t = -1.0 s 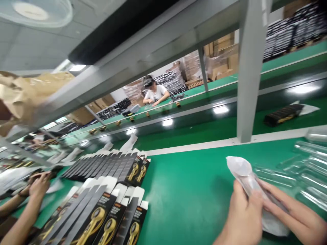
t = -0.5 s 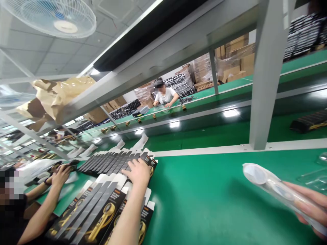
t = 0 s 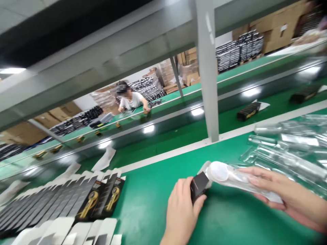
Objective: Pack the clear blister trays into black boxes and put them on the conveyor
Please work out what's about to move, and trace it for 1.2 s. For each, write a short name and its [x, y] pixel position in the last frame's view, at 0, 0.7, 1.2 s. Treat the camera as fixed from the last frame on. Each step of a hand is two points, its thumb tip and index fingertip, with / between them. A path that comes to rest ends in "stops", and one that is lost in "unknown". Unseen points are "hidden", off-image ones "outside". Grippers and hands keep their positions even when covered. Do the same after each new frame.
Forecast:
white wrapped item with clear blister tray: [241, 181] [248, 196] [249, 205]
black product box: [198, 186] [217, 201] [233, 212]
left hand: [199, 196]/[193, 179] [225, 220]/[207, 190] [241, 235]/[220, 197]
right hand: [248, 174]/[237, 173] [255, 194]/[243, 191] [249, 209]/[239, 208]

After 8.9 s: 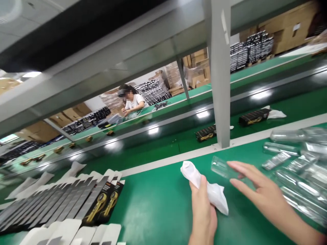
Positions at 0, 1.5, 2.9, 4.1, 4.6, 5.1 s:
white wrapped item: [203, 186] [229, 179] [264, 199] [194, 127] [195, 129] [195, 129]
clear blister tray: [226, 169] [232, 175] [263, 197] hidden hidden hidden
black product box: [101, 203] [99, 205] [227, 198] [185, 128] [180, 136] [180, 136]
left hand: [201, 174]/[195, 170] [102, 188]/[94, 196] [240, 219]/[217, 190] [185, 132]/[184, 130] [214, 170]/[215, 160] [200, 179]/[198, 175]
right hand: [234, 179]/[228, 165] [231, 177]/[226, 167] [266, 199]/[256, 197] [297, 160]/[291, 154] unknown

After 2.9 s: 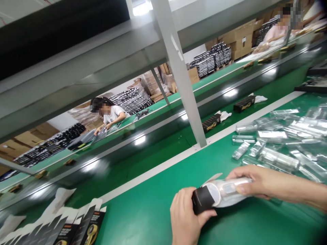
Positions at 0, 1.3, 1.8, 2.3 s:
white wrapped item: [228, 192] [174, 133] [173, 137] [173, 137]
black product box: [203, 199] [165, 137] [159, 146] [159, 146]
left hand: [220, 215]/[199, 193] [167, 140]/[166, 138] [194, 173]/[196, 162] [183, 185]/[183, 182]
right hand: [236, 190]/[230, 189] [256, 148]/[251, 144] unknown

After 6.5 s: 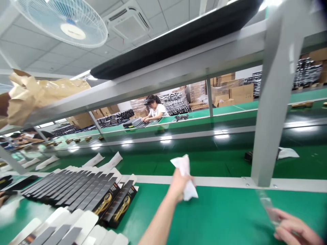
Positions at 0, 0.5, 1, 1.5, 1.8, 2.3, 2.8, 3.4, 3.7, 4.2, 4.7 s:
clear blister tray: hidden [279, 224] [282, 224] outside [263, 239] outside [272, 239] outside outside outside outside
white wrapped item: [184, 177] outside outside [240, 221] [238, 219] [257, 231] [259, 228] outside outside outside outside
black product box: hidden hidden hidden [115, 200] [115, 200] [115, 200] [114, 205] [158, 197] outside outside hidden

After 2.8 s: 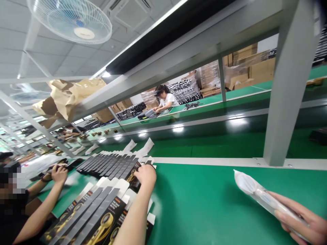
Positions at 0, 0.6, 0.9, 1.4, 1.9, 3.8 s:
clear blister tray: [273, 203] [296, 220] outside outside outside hidden
white wrapped item: [263, 196] [280, 209] [326, 240] outside outside [249, 136]
black product box: [138, 174] [171, 170] [243, 203] outside hidden [228, 139]
left hand: [156, 167]/[151, 165] [173, 173]/[169, 167] [237, 212]/[224, 192] outside/[276, 227] unknown
right hand: [276, 206]/[269, 193] [301, 222]/[284, 205] outside/[326, 232] outside outside [278, 222]/[284, 223]

